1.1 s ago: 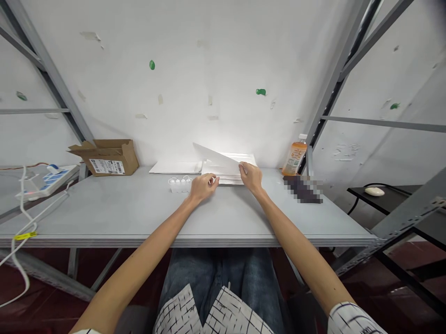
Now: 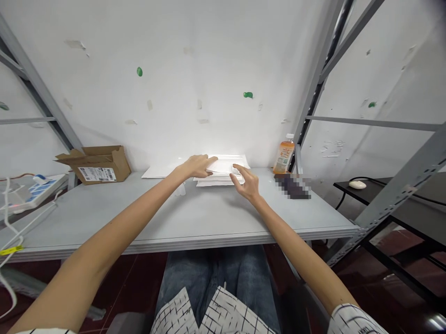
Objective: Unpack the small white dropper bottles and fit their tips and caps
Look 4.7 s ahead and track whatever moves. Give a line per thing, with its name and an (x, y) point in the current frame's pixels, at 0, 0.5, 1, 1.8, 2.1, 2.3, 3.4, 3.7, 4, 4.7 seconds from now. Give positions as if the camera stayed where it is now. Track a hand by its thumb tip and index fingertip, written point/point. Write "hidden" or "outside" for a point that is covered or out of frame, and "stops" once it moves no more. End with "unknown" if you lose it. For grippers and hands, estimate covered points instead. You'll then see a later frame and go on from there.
long white packaging sleeve: (208, 167) (202, 170) (204, 169) (196, 167) (199, 170) (199, 170) (168, 170) stops
left hand: (211, 173)/(215, 164) (204, 175)/(212, 170) (205, 172)/(211, 170) (198, 172)/(203, 171) (200, 174)/(206, 171) (201, 173)/(206, 171) (169, 174)/(163, 165) (165, 178)/(167, 175) (167, 178)/(166, 170) (164, 164)/(169, 158)
right hand: (233, 172)/(231, 166) (233, 181)/(228, 178) (233, 187)/(227, 185) (235, 186)/(235, 189) (231, 177)/(232, 186) (226, 180)/(228, 189) (227, 190)/(230, 189) (227, 190)/(230, 190) (227, 192)/(229, 191) (230, 193)/(227, 190)

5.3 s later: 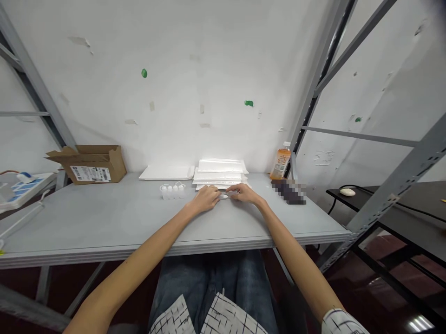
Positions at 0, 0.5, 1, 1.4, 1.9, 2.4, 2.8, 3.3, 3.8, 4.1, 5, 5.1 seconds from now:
small white dropper bottle: (222, 196) (217, 190) (215, 189) (214, 183) (146, 182) (153, 193) (158, 193) stops
small white dropper bottle: (229, 193) (231, 192) (231, 193) (228, 192) (207, 191) (191, 190) (188, 190) stops
left hand: (220, 198)/(221, 199) (217, 191)/(217, 190) (217, 189)/(218, 186) (216, 185)/(215, 182) (150, 183)/(147, 180) (156, 196)/(152, 193) (160, 197)/(156, 196) (164, 197)/(162, 196) (164, 199)/(162, 190) (156, 178)/(155, 176) (214, 194)/(215, 197) (213, 193)/(214, 196)
right hand: (232, 197)/(226, 194) (232, 194)/(230, 190) (228, 195)/(228, 194) (223, 194)/(233, 196) (202, 198)/(212, 195) (189, 197)/(194, 195) (185, 197)/(191, 196) (184, 197)/(190, 196) (185, 199)/(190, 194) (218, 176)/(217, 178) (241, 173)/(237, 169) (241, 172)/(237, 169)

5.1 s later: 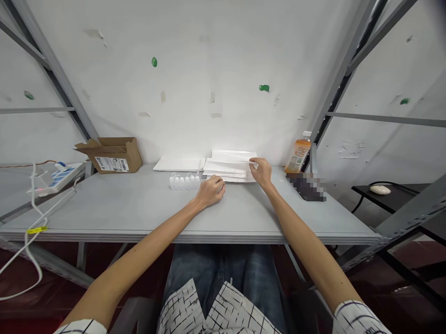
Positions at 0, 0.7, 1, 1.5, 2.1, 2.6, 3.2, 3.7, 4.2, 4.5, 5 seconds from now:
long white packaging sleeve: (229, 164) (230, 164) (230, 164) (230, 157) (222, 166) (213, 160) (212, 161) (202, 154) (172, 146) (174, 162) (179, 165)
left hand: (223, 185)/(224, 188) (220, 182)/(221, 185) (220, 183)/(221, 186) (225, 174)/(225, 176) (225, 174)/(235, 163) (215, 168)/(221, 164) (211, 168)/(218, 164) (208, 163)/(214, 159) (181, 151)/(182, 140) (181, 162)/(177, 154) (187, 170)/(182, 160)
right hand: (252, 165)/(248, 161) (241, 175)/(246, 161) (242, 174)/(247, 163) (246, 169)/(245, 162) (243, 176)/(239, 167) (248, 176)/(245, 177) (244, 181)/(242, 179) (243, 184)/(243, 184) (245, 185)/(246, 187) (245, 186)/(248, 189) (245, 186)/(249, 189)

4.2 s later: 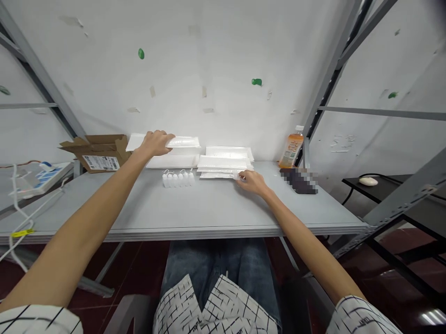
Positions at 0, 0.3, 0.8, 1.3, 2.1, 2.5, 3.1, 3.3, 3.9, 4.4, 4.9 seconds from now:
long white packaging sleeve: (164, 143) (168, 160) (173, 163) stops
small white dropper bottle: hidden hidden hidden (228, 178) (222, 176) (189, 165) (148, 179) (153, 180) (161, 180) stops
small white dropper bottle: (240, 178) (236, 178) (236, 179) (234, 178) (227, 171) (234, 175) (205, 181) (198, 178) stops
left hand: (174, 148)/(175, 137) (175, 160)/(170, 151) (181, 167)/(175, 157) (185, 156)/(182, 153) (228, 179)/(221, 181) (192, 168)/(187, 165) (151, 181)/(149, 179) (156, 182)/(153, 180) (164, 183)/(162, 179) (163, 185)/(161, 177) (174, 165)/(174, 166)
right hand: (240, 180)/(241, 182) (239, 181)/(242, 184) (239, 181)/(244, 185) (232, 181)/(234, 183) (228, 175)/(226, 180) (228, 177)/(231, 175) (210, 184)/(214, 182) (203, 184)/(206, 182) (199, 184)/(201, 182) (198, 185)/(198, 180) (235, 165)/(237, 157)

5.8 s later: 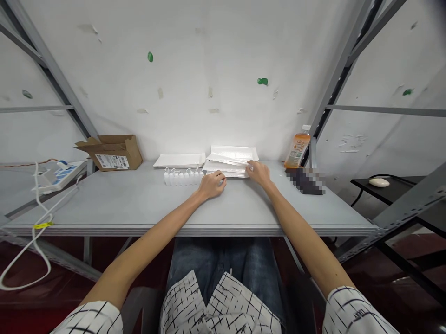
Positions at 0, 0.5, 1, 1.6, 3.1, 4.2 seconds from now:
small white dropper bottle: (201, 176) (201, 176) (201, 176) (201, 176) (209, 183) (205, 178)
left hand: (224, 179)/(224, 182) (222, 182)/(221, 186) (218, 177)/(219, 179) (191, 156)/(192, 160) (181, 153)/(184, 159) (177, 152)/(180, 157)
right hand: (248, 167)/(247, 164) (249, 166)/(247, 163) (249, 167)/(247, 164) (233, 169)/(238, 159) (213, 185)/(215, 187) (206, 178)/(210, 173)

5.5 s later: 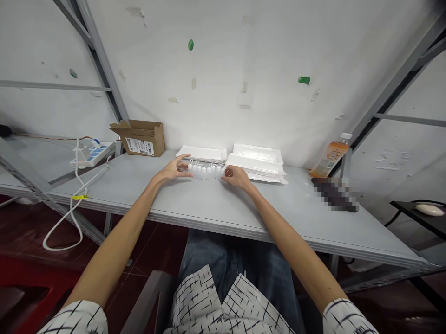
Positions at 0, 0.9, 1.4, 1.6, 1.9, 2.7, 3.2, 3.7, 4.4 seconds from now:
long white packaging sleeve: (252, 164) (252, 164) (252, 162) (254, 157) (253, 156) (248, 158) (252, 156) stops
left hand: (193, 175)/(191, 155) (187, 156)/(182, 148) (248, 173)/(248, 173) (248, 180)/(248, 180) (248, 165)/(258, 147) (240, 163)/(246, 160) (246, 163)/(250, 159) (242, 159)/(249, 157) (246, 159)/(251, 159)
right hand: (223, 179)/(224, 175) (250, 164)/(250, 167) (273, 173)/(268, 165) (277, 170)/(273, 164) (273, 167)/(265, 160) (270, 175)/(266, 177) (269, 177)/(265, 178) (264, 180)/(262, 176) (262, 186)/(261, 183)

